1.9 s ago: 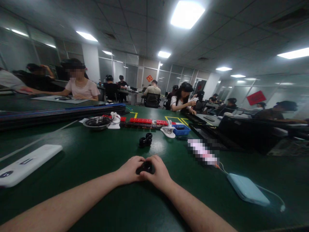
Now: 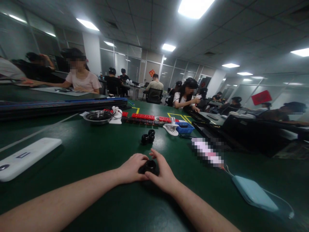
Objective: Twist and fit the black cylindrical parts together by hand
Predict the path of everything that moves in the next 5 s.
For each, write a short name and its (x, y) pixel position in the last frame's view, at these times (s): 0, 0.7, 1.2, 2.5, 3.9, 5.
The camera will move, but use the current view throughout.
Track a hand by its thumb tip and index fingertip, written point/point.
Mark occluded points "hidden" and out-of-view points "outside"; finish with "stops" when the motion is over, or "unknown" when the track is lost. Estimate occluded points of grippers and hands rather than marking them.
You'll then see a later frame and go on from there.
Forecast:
right hand: (148, 173)/(151, 150) (148, 171)/(151, 151) (147, 172)/(151, 151) (151, 168)/(153, 151) (150, 170)/(154, 148) (150, 173)/(150, 152)

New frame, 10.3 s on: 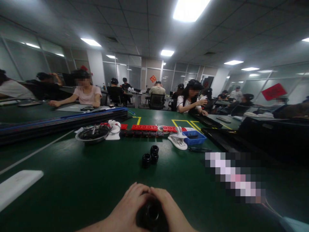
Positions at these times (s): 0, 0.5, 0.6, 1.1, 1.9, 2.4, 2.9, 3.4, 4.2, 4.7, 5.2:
left hand: outside/(156, 200) (151, 231)/(150, 205) (150, 231)/(148, 207) outside/(151, 208) outside/(155, 206) (150, 230)/(152, 210) (151, 230)/(152, 208) outside/(151, 210) stops
right hand: outside/(147, 191) outside/(149, 191) outside/(150, 191) outside/(151, 192) (156, 231)/(152, 193) (158, 231)/(152, 195) outside/(150, 195) (159, 227)/(154, 196) (156, 226)/(151, 196) (158, 228)/(150, 200) (160, 224)/(153, 197)

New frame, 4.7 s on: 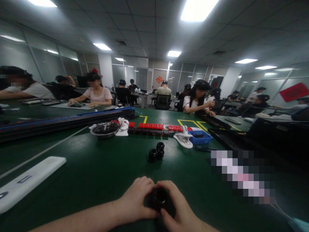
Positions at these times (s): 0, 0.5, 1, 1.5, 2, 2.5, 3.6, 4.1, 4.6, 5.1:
right hand: (164, 210)/(157, 186) (165, 207)/(160, 183) (166, 207)/(160, 183) (165, 209)/(159, 182) (165, 209)/(159, 182) (162, 210)/(161, 180) stops

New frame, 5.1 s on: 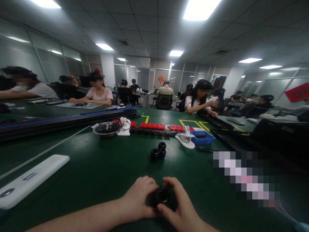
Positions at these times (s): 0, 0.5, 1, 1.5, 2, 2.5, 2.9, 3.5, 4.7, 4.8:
black cylindrical part assembly: (162, 196) (162, 196) (163, 194) (162, 193) (163, 185) (161, 189) (164, 187) stops
left hand: (160, 215)/(158, 197) (160, 216)/(158, 197) (159, 216)/(159, 196) (158, 214)/(156, 194) (161, 206)/(156, 188) (161, 208)/(158, 189) (162, 206)/(160, 186) (162, 205)/(160, 187) stops
right hand: (164, 205)/(164, 180) (164, 206)/(161, 181) (164, 206)/(161, 181) (162, 203)/(161, 181) (163, 193)/(165, 176) (161, 195)/(164, 174) (165, 196)/(164, 174) (163, 197)/(165, 174) (163, 194)/(165, 176) (164, 195)/(165, 174)

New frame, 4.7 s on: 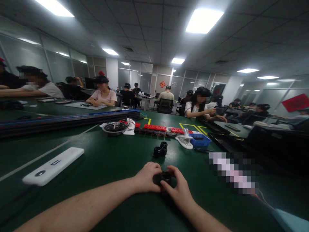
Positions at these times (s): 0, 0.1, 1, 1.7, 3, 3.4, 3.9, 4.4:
left hand: (162, 191)/(162, 178) (162, 191)/(163, 177) (165, 188)/(162, 173) (159, 158)/(155, 150) (158, 162)/(154, 146) (162, 192)/(160, 170) (161, 190)/(161, 179) (160, 192)/(160, 179)
right hand: (165, 181)/(167, 167) (166, 181)/(167, 166) (172, 162)/(172, 157) (163, 157)/(166, 153) (175, 160)/(173, 159) (168, 177)/(169, 166) (165, 186)/(164, 166) (164, 185)/(164, 165)

